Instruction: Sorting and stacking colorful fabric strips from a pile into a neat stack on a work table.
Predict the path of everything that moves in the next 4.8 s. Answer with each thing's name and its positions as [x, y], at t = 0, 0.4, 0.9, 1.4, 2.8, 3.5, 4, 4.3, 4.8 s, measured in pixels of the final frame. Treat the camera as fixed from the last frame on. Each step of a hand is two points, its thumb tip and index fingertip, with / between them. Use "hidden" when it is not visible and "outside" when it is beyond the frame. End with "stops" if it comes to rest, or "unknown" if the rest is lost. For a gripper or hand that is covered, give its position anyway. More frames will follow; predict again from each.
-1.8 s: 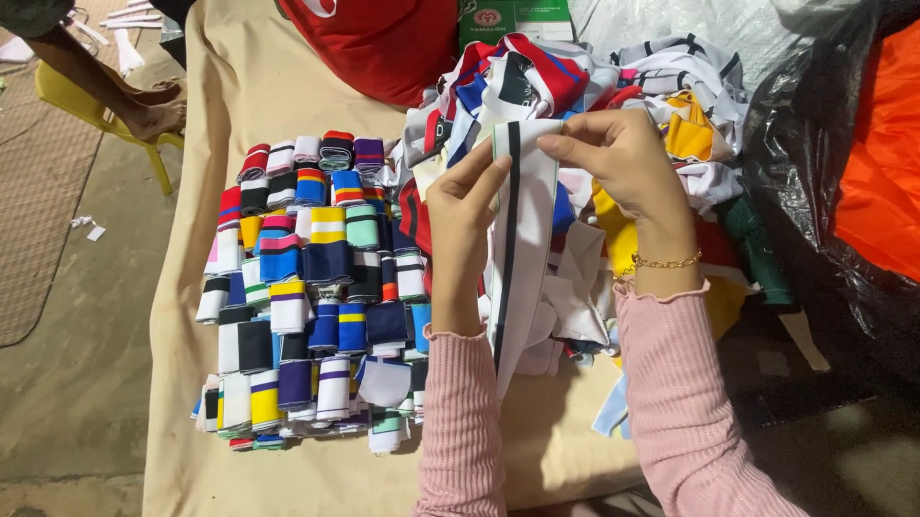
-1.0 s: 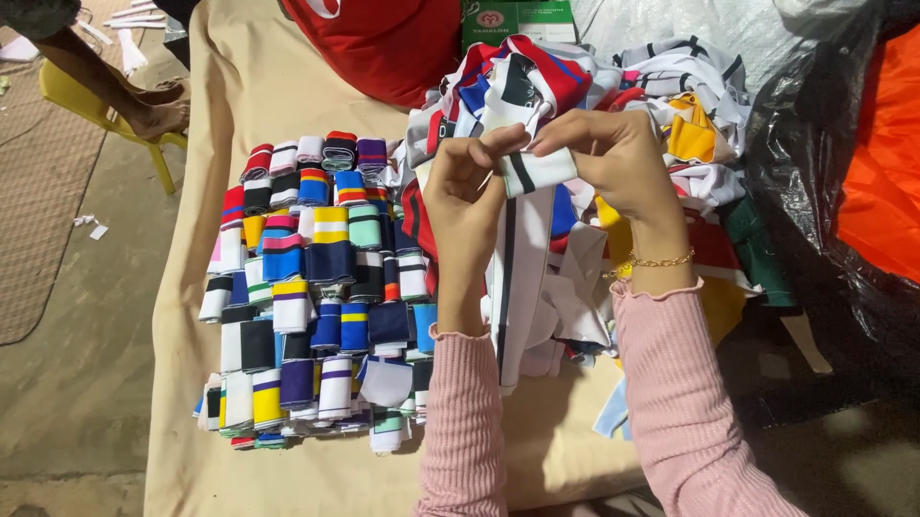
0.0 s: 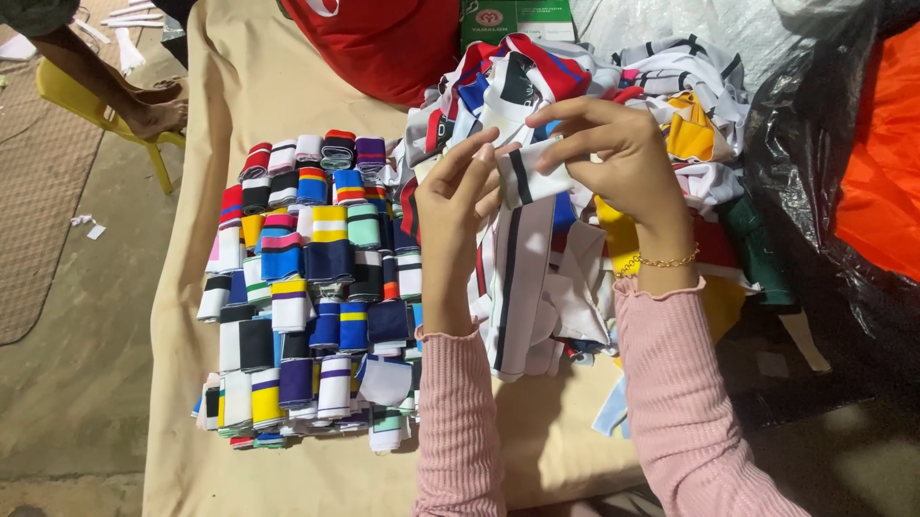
white fabric strip with black stripe: [526, 230] [523, 244] [526, 242] [523, 240] [524, 250] stops
left hand: [489, 152]/[497, 132] [510, 160]/[493, 131] [494, 152]/[496, 134] [512, 167]/[512, 158] [499, 193]/[514, 169] [499, 207]/[511, 152] [507, 182]/[509, 148] [506, 180]/[513, 154] [495, 191]/[517, 162]
right hand: [557, 153]/[535, 164] [548, 180]/[532, 186] [532, 162]/[543, 124] [537, 134]/[536, 105] [563, 160]/[523, 140] [546, 159]/[521, 142] [526, 173]/[521, 158] [524, 178]/[520, 160] [543, 158]/[531, 146]

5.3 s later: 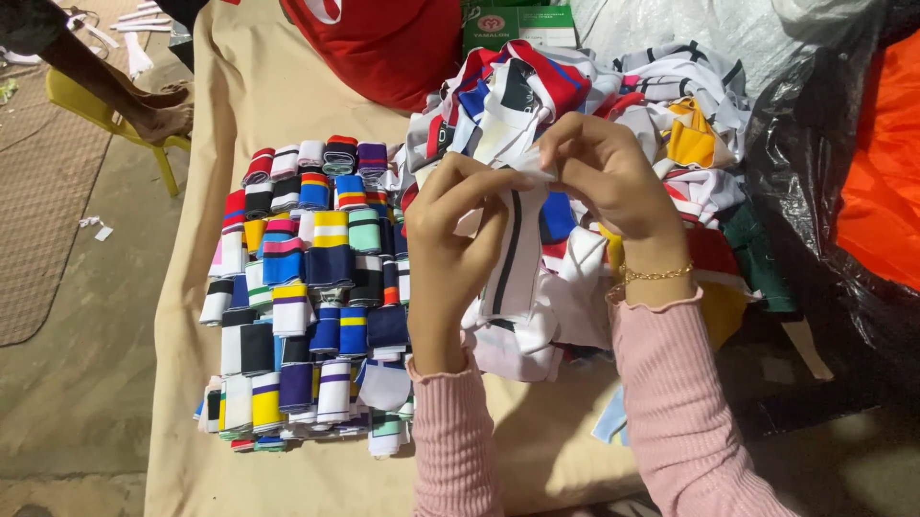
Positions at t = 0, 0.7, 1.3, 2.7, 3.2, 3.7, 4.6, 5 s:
white fabric strip with black stripe: [516, 241] [514, 246] [517, 245] [517, 236] [515, 241] [512, 243] [506, 236] [507, 224]
left hand: [492, 202]/[533, 179] [491, 185]/[492, 152] [499, 171]/[491, 155] [511, 184]/[485, 151] [513, 192]/[498, 166] [485, 173]/[496, 155] [481, 166]/[484, 153] [470, 162]/[474, 144]
right hand: [549, 162]/[541, 158] [521, 180]/[521, 149] [520, 170]/[520, 148] [526, 157]/[531, 148] [522, 172]/[517, 155] [519, 197]/[511, 181] [527, 167]/[524, 164] [526, 178]/[523, 170]

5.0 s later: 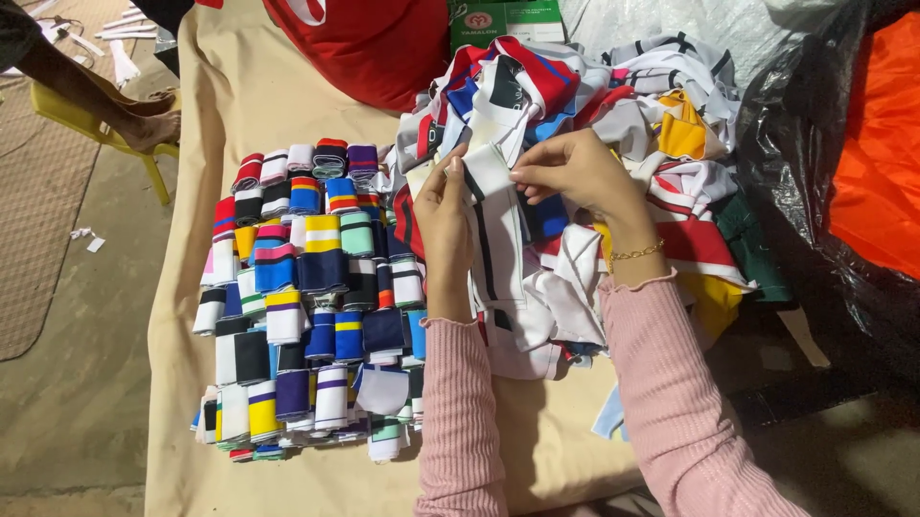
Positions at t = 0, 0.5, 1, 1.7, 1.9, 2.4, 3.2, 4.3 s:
white fabric strip with black stripe: [496, 223] [496, 224] [504, 218] [505, 213] [503, 207] [501, 199] [528, 195] [518, 205]
left hand: [457, 162]/[460, 144] [462, 163]/[465, 144] [491, 175]/[456, 139] [486, 177]/[496, 152] [482, 178]/[489, 149] [468, 172]/[476, 150] [498, 193]/[502, 152] [478, 185]/[497, 161]
right hand: [514, 175]/[510, 168] [505, 153]/[506, 155] [509, 149]/[513, 146] [523, 137]/[518, 135] [528, 179]/[510, 106] [515, 164]/[485, 168] [521, 168]/[518, 148] [539, 166]/[525, 164]

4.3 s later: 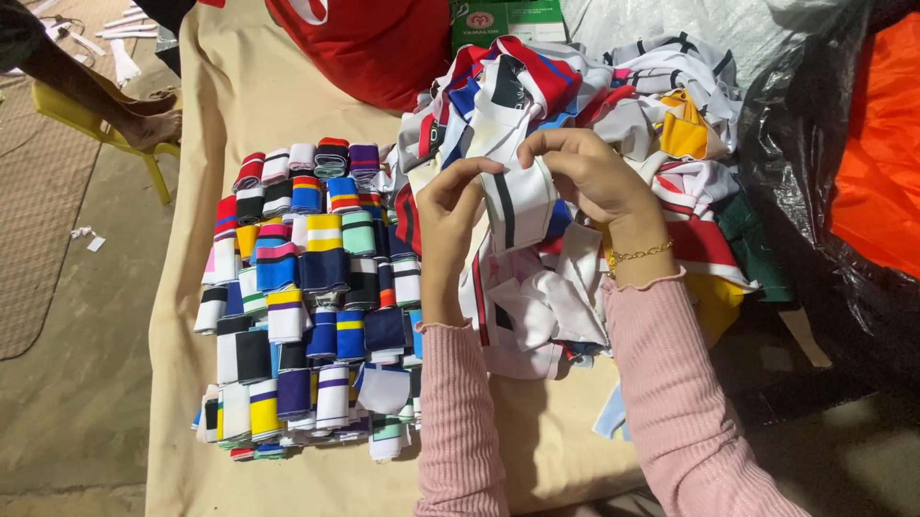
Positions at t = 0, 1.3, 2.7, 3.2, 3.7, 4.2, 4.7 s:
white fabric strip with black stripe: [519, 205] [503, 183] [508, 187] [514, 194] [511, 198] [518, 191] [522, 180]
left hand: [479, 185]/[498, 161] [488, 170]/[486, 166] [506, 166]/[494, 145] [500, 187]/[510, 192] [497, 157]/[508, 168] [507, 178]/[518, 180] [513, 192]/[511, 182]
right hand: [540, 166]/[526, 164] [532, 118]/[519, 111] [514, 149]/[512, 134] [522, 162]/[509, 146] [527, 186]/[503, 178] [535, 165]/[537, 159] [527, 152]/[529, 148]

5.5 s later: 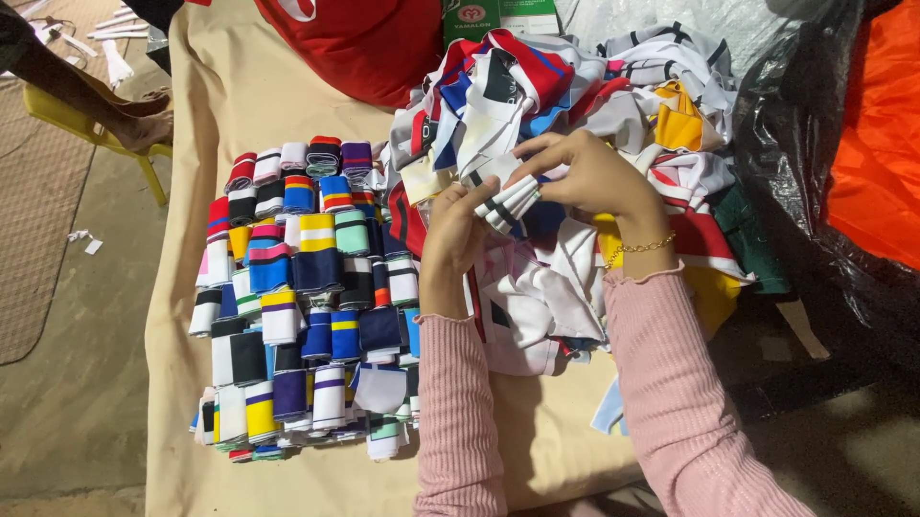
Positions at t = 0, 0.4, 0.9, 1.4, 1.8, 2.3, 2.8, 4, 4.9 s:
white fabric strip with black stripe: [505, 197] [515, 188] [515, 178] [493, 165] [487, 176] [485, 179] [494, 168] [495, 173] [486, 176]
left hand: [496, 173]/[501, 175] [501, 186]/[511, 173] [509, 176]/[500, 158] [480, 162]/[468, 142] [478, 167]/[465, 155] [478, 170]/[470, 164] [469, 172]/[484, 161] [487, 172]/[481, 166] [469, 161]/[466, 163]
right hand: [530, 195]/[508, 180] [518, 183]/[515, 165] [513, 168]/[521, 145] [492, 150]/[487, 150] [488, 151]/[488, 160] [493, 162]/[484, 165] [498, 152]/[502, 140] [496, 150]/[501, 148] [487, 179]/[487, 173]

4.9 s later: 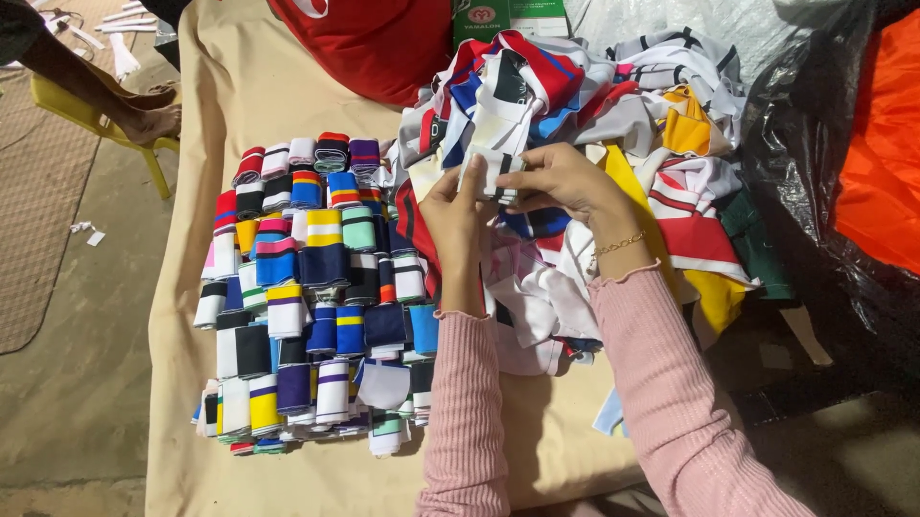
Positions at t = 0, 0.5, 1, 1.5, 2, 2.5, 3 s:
white fabric strip with black stripe: [493, 175] [476, 169] [392, 178] [321, 216] [323, 226] hidden hidden
left hand: [476, 160]/[474, 163] [468, 159]/[458, 165] [370, 195]/[357, 184] [290, 266]/[242, 259] [298, 273]/[254, 277] [299, 263]/[260, 256] [297, 267]/[257, 262]
right hand: [494, 178]/[494, 173] [479, 170]/[476, 159] [393, 191]/[398, 154] [323, 221]/[315, 187] [339, 231]/[315, 192] [327, 247]/[301, 234] [322, 247]/[297, 227]

